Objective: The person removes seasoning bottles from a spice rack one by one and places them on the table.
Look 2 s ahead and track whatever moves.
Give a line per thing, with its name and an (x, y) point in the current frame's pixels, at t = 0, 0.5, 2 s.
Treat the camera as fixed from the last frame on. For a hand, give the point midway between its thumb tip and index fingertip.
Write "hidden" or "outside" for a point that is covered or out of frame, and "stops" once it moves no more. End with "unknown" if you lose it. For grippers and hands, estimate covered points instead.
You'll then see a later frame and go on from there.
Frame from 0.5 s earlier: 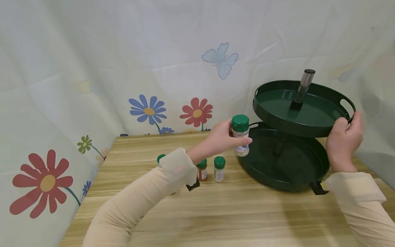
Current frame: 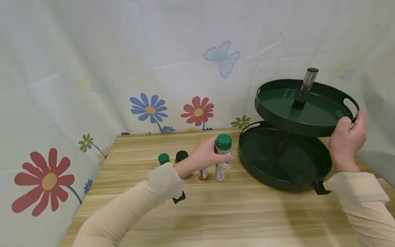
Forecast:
white seasoning bottle with green cap: (224, 152) (210, 166) hidden
left hand: (232, 152) (219, 165) unknown

